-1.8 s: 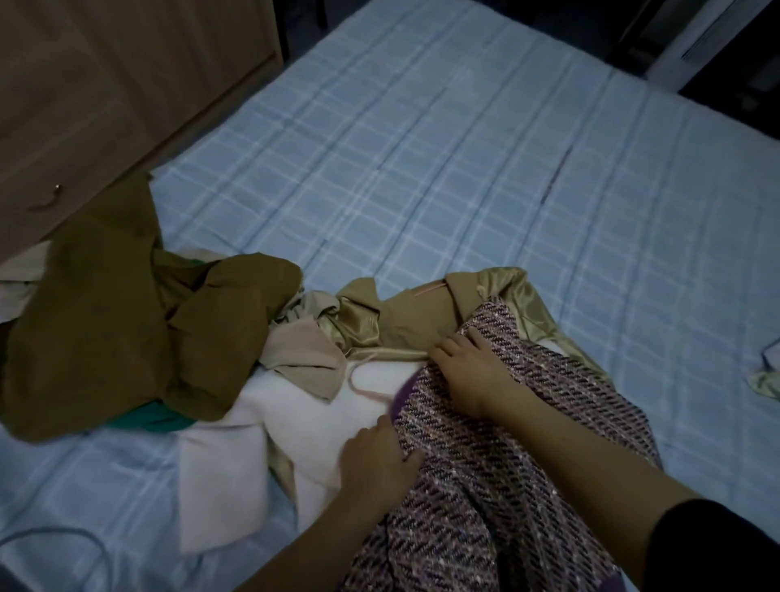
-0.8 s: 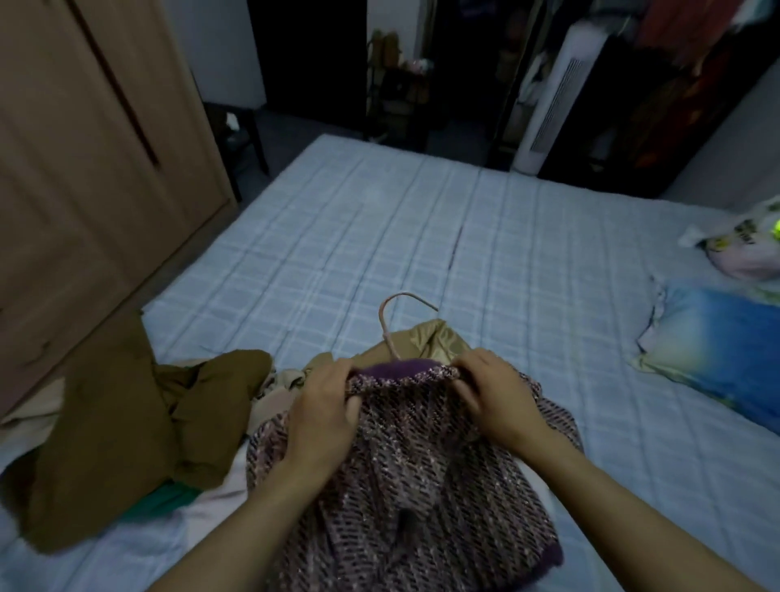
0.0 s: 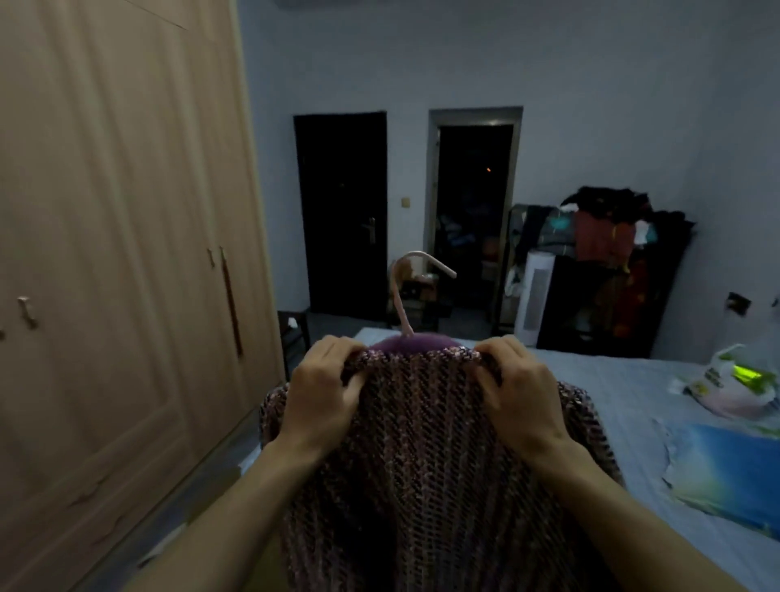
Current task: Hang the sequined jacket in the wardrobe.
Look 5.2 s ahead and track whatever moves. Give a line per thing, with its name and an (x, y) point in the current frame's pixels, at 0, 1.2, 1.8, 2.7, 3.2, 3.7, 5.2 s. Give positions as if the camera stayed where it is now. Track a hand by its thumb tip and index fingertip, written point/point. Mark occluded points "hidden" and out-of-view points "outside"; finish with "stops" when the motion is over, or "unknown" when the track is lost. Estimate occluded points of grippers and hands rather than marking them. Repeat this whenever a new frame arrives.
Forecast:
sequined tweed jacket on hanger: (427, 482) outside outside outside hidden outside outside
left hand: (363, 372)/(366, 355) outside unknown
right hand: (471, 360)/(473, 358) outside outside outside outside outside outside

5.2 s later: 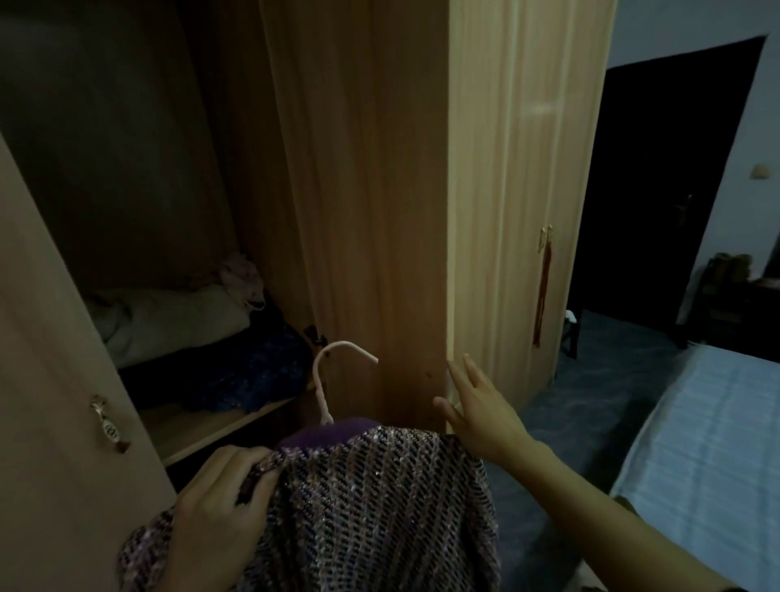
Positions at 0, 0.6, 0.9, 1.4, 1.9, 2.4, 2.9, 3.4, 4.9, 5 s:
sequined tweed jacket on hanger: (347, 519) (292, 517) (237, 473) (180, 422) (201, 417) (227, 487) outside outside outside outside
wooden wardrobe door: (61, 427) (61, 427) (61, 427) outside outside outside hidden hidden hidden hidden
left hand: (267, 467)/(264, 459) (226, 448)/(224, 450) (163, 397)/(182, 397) (115, 333)/(105, 308) (100, 349)/(96, 330) (33, 443)/(31, 411) outside unknown
right hand: (435, 395)/(448, 356) (338, 409)/(342, 406) (292, 392)/(296, 388) (242, 364)/(245, 354) (262, 359)/(259, 351) (284, 395)/(286, 385) (66, 515)/(83, 500) outside outside outside

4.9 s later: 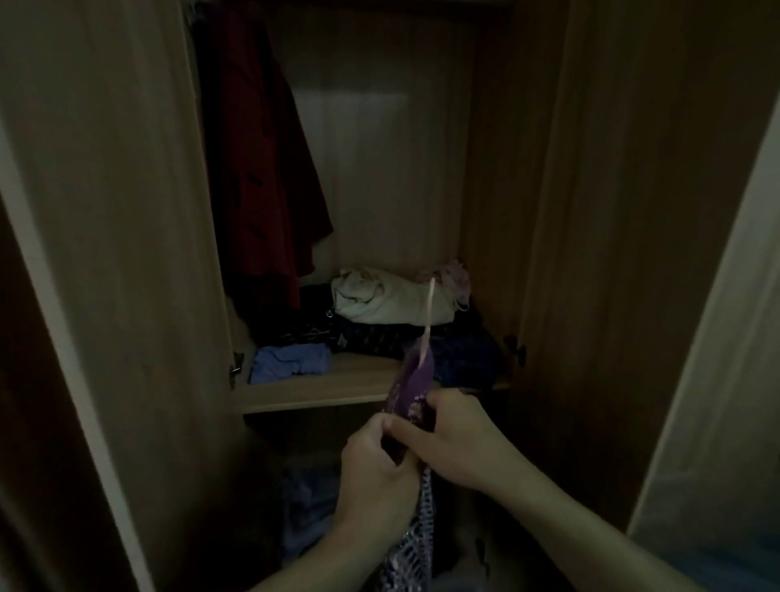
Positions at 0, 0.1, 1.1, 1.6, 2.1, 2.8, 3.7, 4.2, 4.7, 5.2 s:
sequined tweed jacket on hanger: (412, 500) (413, 518) (427, 499) (423, 351) (428, 251) (424, 163) (456, 94) (483, 110) (487, 136) (484, 177)
left hand: (419, 443)/(427, 438) (448, 455)/(440, 436) (350, 386)/(358, 377) (357, 257)/(361, 251) (374, 191)/(374, 188) (386, 109)/(388, 104) (423, 39)/(426, 36) (447, 68)/(448, 63) unknown
right hand: (383, 417)/(409, 432) (394, 415)/(410, 427) (484, 376)/(482, 383) (496, 283)/(493, 268) (489, 208)/(483, 193) (478, 102)/(473, 95) (499, 18)/(498, 11) (506, 35)/(507, 31) (495, 102)/(502, 66) (486, 133)/(499, 99)

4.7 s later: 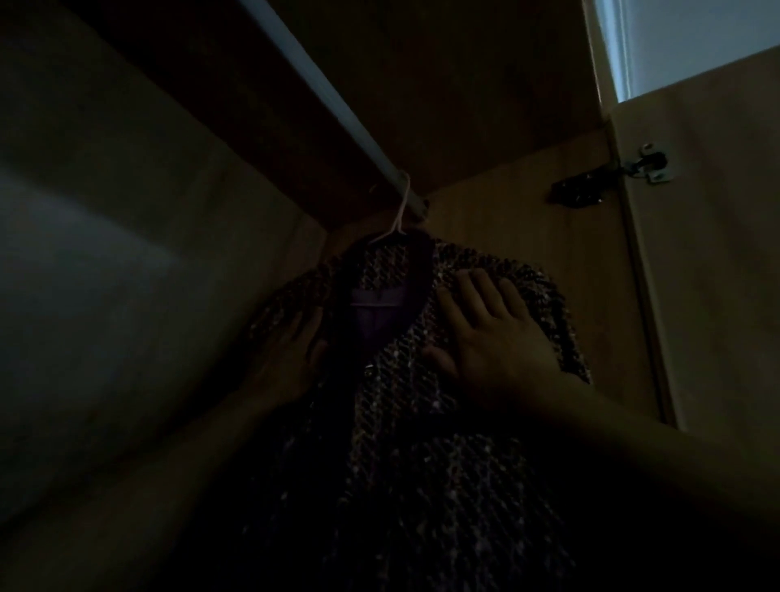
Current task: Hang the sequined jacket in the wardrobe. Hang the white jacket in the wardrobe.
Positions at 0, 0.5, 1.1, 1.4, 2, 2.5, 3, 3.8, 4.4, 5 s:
sequined tweed jacket on hanger: (396, 421) (357, 551) (357, 551) (357, 551) (357, 551) hidden hidden hidden hidden hidden
right hand: (426, 342)/(444, 278) (413, 417)/(437, 340) (416, 496)/(445, 391) outside/(659, 463) unknown

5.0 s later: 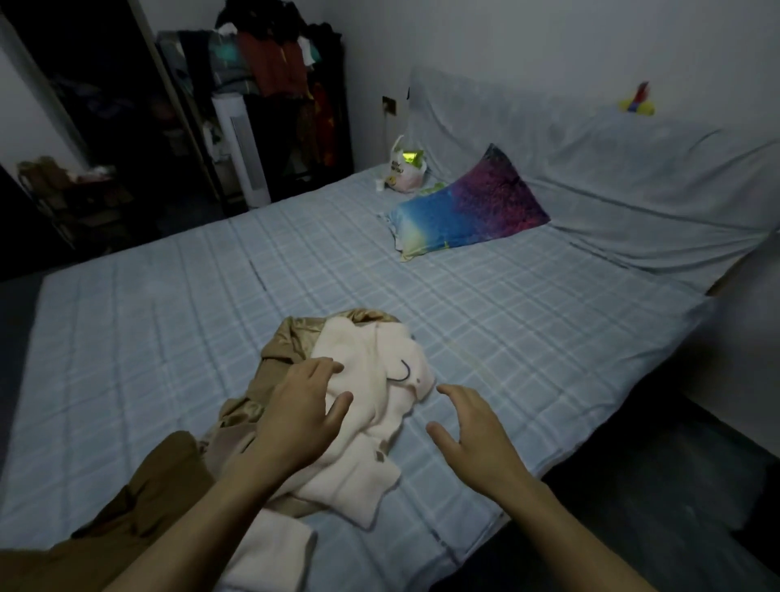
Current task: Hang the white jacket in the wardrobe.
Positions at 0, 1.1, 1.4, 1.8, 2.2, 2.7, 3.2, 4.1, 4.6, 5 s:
white jacket on purple hanger: (353, 409) (353, 409) (343, 399) (344, 403) (348, 392) (377, 352) (440, 275) (215, 358) (93, 452) (30, 430)
left hand: (348, 392)/(340, 367) (350, 336)/(359, 325) (354, 337)/(369, 331) (360, 336)/(367, 342) (344, 325)/(351, 330) (351, 282)/(354, 278) (361, 208)/(350, 203) outside outside unknown
right hand: (428, 421)/(435, 386) (372, 389)/(393, 384) (360, 397)/(384, 397) (359, 401)/(388, 400) (368, 395)/(383, 383) (420, 334)/(431, 322) (478, 208)/(490, 192) (285, 160)/(289, 130) (210, 281)/(207, 263) (140, 204)/(157, 164)

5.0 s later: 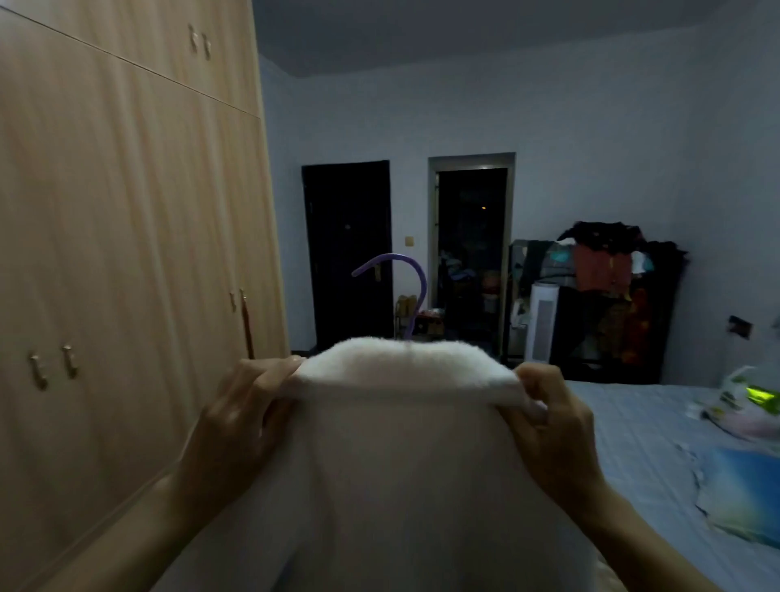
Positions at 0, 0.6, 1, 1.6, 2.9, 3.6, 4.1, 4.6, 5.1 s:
white jacket on purple hanger: (396, 476) (211, 491) outside hidden outside outside outside outside outside
left hand: (290, 395)/(294, 360) outside unknown
right hand: (497, 396)/(513, 378) (315, 383)/(323, 361) outside outside outside outside outside outside outside

